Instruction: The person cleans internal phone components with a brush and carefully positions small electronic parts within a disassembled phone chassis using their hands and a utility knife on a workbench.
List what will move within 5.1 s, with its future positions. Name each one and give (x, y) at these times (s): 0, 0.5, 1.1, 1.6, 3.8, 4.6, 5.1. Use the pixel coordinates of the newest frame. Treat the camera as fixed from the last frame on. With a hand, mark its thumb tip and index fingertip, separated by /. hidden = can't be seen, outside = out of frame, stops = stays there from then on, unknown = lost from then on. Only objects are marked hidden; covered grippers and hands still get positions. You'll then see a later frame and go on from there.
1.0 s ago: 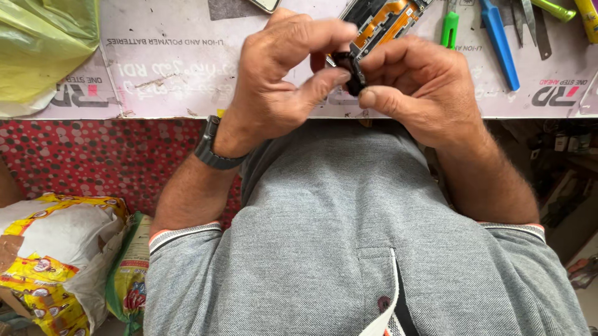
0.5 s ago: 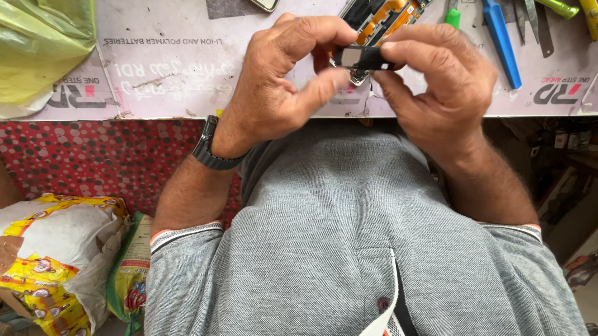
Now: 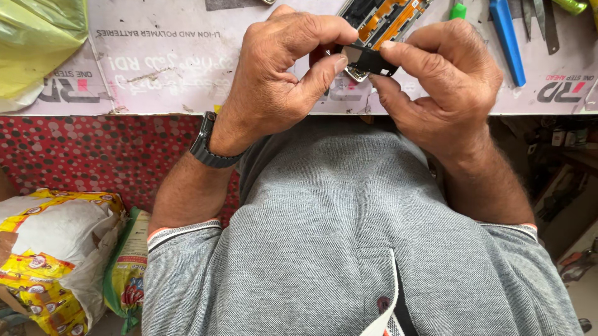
small black speaker module: (368, 60) (378, 55) (347, 61) (347, 60) (350, 47) (338, 36) (341, 55)
open phone chassis with orange cables: (383, 21) (383, 21) (383, 21) (378, 24) (386, 27) (367, 27) (376, 40)
left hand: (342, 57)/(346, 37) (302, 14)/(302, 6) (305, 24)/outside (309, 39)/(321, 13) (350, 46)/outside (334, 37)/(325, 12) (334, 55)/(328, 21)
right hand: (373, 71)/(388, 44) (384, 73)/(401, 54) (353, 85)/(369, 66) (350, 86)/(367, 66) unknown

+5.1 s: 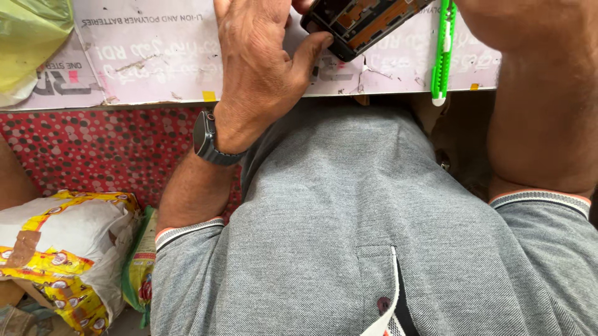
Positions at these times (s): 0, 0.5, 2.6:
small black speaker module: (328, 37) (326, 50) (344, 51)
open phone chassis with orange cables: (364, 16) (358, 9) outside
left hand: (322, 37)/(308, 2) (324, 43)/(307, 10) (340, 52)/outside

